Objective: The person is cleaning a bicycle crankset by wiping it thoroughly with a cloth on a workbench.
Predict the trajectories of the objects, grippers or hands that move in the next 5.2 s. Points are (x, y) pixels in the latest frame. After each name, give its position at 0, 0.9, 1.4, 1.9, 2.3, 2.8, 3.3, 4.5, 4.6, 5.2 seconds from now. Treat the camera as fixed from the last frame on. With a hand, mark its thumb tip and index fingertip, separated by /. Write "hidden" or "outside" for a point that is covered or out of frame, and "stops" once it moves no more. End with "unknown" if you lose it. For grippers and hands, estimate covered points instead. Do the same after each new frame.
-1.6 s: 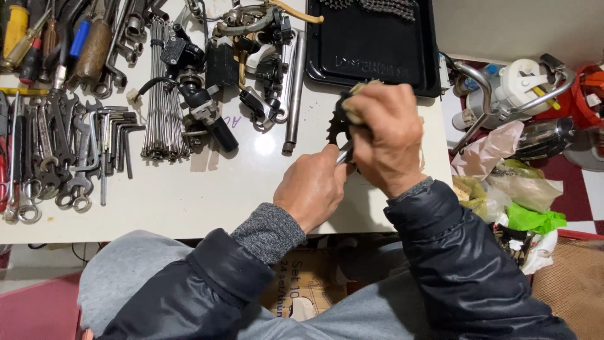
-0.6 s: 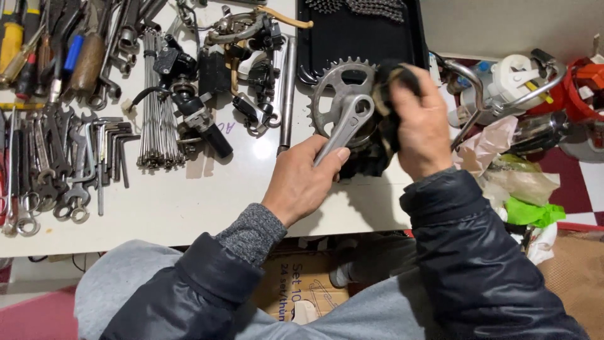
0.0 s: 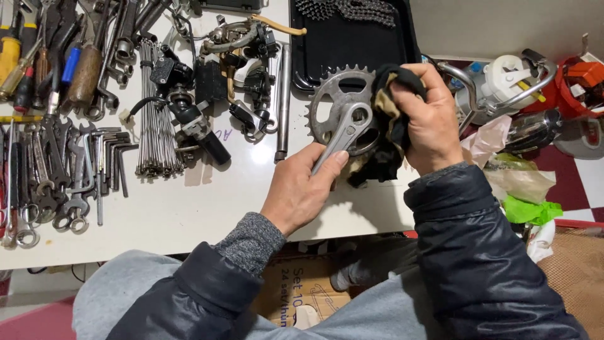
silver bicycle crankset: (346, 120) (354, 122) (350, 138) (347, 116) (349, 120) (358, 128) (363, 124) (364, 151) (364, 143) (366, 149)
black and tan cloth: (389, 115) (387, 123) (379, 127) (385, 112) (393, 103) (399, 114) (413, 119) (405, 111) (412, 107) (413, 117)
left hand: (342, 155)/(333, 177) (350, 165)/(336, 172) (345, 174)/(333, 179) (346, 149)/(339, 172) (345, 158)/(346, 171) (349, 160)/(340, 179) (353, 159)/(347, 176) (351, 183)/(349, 184) (352, 173)/(350, 184) (350, 176)/(338, 196)
right hand: (391, 86)/(396, 79) (392, 85)/(391, 81) (383, 94)/(385, 90) (388, 90)/(390, 72) (395, 79)/(406, 69) (394, 83)/(407, 78) (407, 91)/(423, 78) (398, 94)/(416, 84) (415, 89)/(427, 77) (411, 112)/(419, 93)

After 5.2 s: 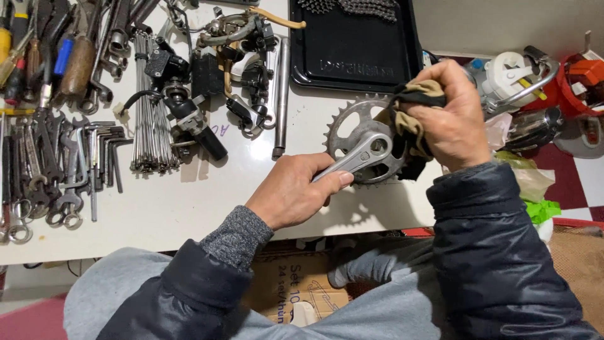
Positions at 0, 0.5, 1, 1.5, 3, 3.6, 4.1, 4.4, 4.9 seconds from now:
silver bicycle crankset: (364, 147) (367, 146) (362, 152) (365, 161) (297, 157) (302, 168) (297, 173) stops
black and tan cloth: (413, 115) (421, 117) (401, 119) (391, 111) (339, 142) (340, 146) (335, 150) (347, 143) (326, 159)
left hand: (348, 174)/(336, 195) (350, 174)/(343, 186) (350, 170)/(336, 188) (351, 177)/(328, 193) (236, 67)/(256, 89) (258, 79)/(276, 100) (260, 80)/(275, 102) (256, 75)/(271, 98) (258, 78)/(273, 95)
right hand: (411, 110)/(420, 90) (417, 104)/(429, 89) (390, 117)/(391, 92) (401, 127)/(388, 85) (336, 147)/(330, 109) (328, 142)/(333, 143) (324, 152)/(324, 146) (334, 135)/(328, 130) (328, 187)/(311, 138)

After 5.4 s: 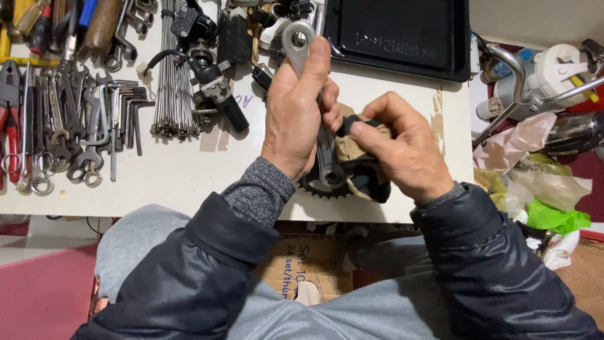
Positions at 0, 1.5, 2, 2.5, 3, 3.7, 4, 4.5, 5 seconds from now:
silver bicycle crankset: (325, 155) (328, 162) (326, 161) (322, 153) (324, 150) (325, 146) (324, 140) (309, 87) (329, 139)
black and tan cloth: (361, 155) (353, 154) (348, 154) (362, 165) (374, 138) (365, 143) (360, 141) (347, 151) (353, 146)
left hand: (322, 41)/(325, 73) (320, 57)/(328, 82) (319, 62)/(322, 81) (291, 40)/(304, 52) (286, 41)/(300, 48) (307, 49)/(313, 65) (292, 43)/(300, 45) (333, 75)/(332, 81) (320, 64)/(320, 61)
right hand: (354, 128)/(365, 127) (336, 123)/(353, 128) (346, 137)/(353, 137) (353, 139)/(350, 135) (397, 90)/(377, 103) (365, 119)/(364, 113) (359, 118)/(361, 113) (341, 126)/(359, 121) (354, 125)/(376, 120)

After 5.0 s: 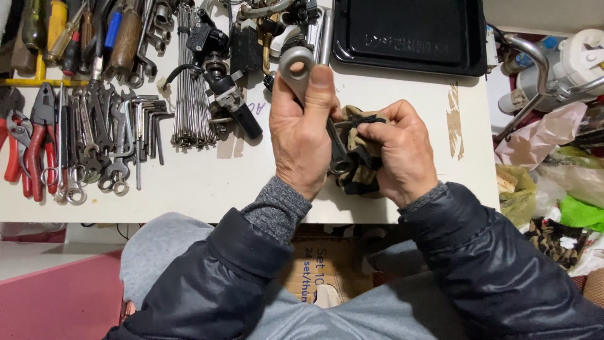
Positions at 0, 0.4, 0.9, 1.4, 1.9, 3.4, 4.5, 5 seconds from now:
silver bicycle crankset: (335, 144) (327, 135) (327, 136) (330, 143) (326, 142) (329, 151) (318, 146) (318, 152)
black and tan cloth: (361, 148) (388, 137) (385, 138) (376, 150) (373, 150) (370, 150) (373, 157) (368, 161)
left hand: (321, 71)/(323, 68) (248, 43)/(267, 47) (245, 43)/(262, 42) (256, 50)/(275, 46) (257, 42)/(277, 45) (285, 48)/(300, 62) (245, 43)/(263, 53) (252, 51)/(275, 59)
right hand: (362, 128)/(383, 122) (407, 114)/(417, 101) (398, 111)/(401, 101) (367, 113)/(371, 122) (360, 131)/(360, 113) (356, 119)/(370, 130) (352, 150)/(363, 110) (340, 145)/(363, 119)

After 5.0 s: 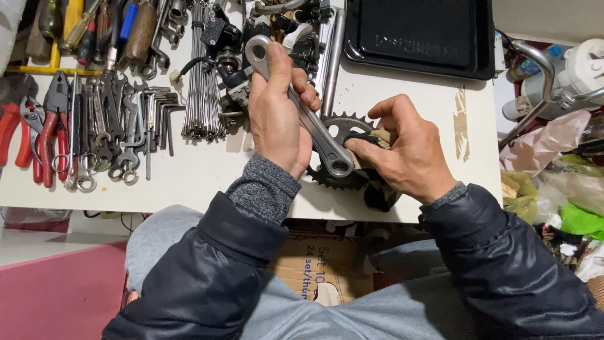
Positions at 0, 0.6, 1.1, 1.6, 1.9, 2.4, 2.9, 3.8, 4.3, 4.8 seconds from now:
silver bicycle crankset: (329, 147) (338, 137) (342, 137) (330, 130) (346, 122) (369, 132) (363, 134) (353, 117) (372, 131) (370, 159)
black and tan cloth: (377, 159) (385, 154) (391, 155) (376, 166) (388, 161) (417, 160) (428, 147) (456, 138) (430, 130) (398, 140)
left hand: (271, 46)/(290, 55) (258, 41)/(277, 47) (261, 41)/(277, 45) (240, 36)/(257, 50) (248, 39)/(265, 55) (351, 135)/(311, 110) (353, 150)/(320, 132) (345, 131)/(299, 123) (369, 149)/(324, 136) (371, 171)/(332, 158)
right hand: (350, 143)/(373, 117) (379, 119)/(390, 108) (384, 113)/(400, 110) (367, 135)/(378, 120) (388, 119)/(394, 107) (403, 110)/(407, 101) (458, 93)/(450, 90) (540, 88)/(526, 123) (440, 132)/(420, 117) (394, 136)/(387, 122)

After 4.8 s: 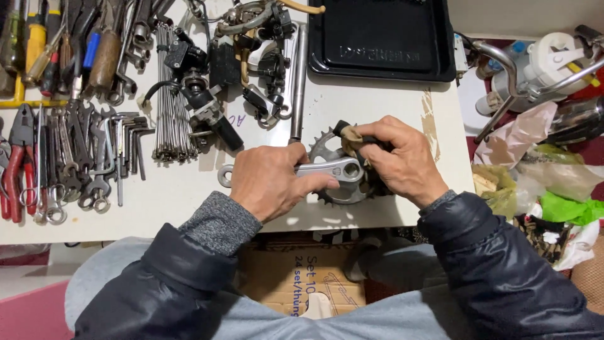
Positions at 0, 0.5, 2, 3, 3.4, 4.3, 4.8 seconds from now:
silver bicycle crankset: (336, 170) (325, 155) (330, 155) (344, 161) (340, 146) (345, 138) (353, 137)
black and tan cloth: (363, 148) (385, 142) (376, 150) (369, 128) (392, 119) (387, 117) (411, 108)
left hand: (337, 182)/(301, 171) (322, 173)/(286, 158) (326, 169)/(294, 157) (342, 176)/(292, 173) (338, 165)/(293, 162) (343, 154)/(308, 154) (348, 158)/(314, 168)
right hand: (360, 144)/(352, 132) (390, 126)/(391, 108) (373, 150)/(366, 133) (356, 127)/(357, 119) (396, 117)/(397, 106) (379, 117)/(397, 116) (405, 116)/(424, 97)

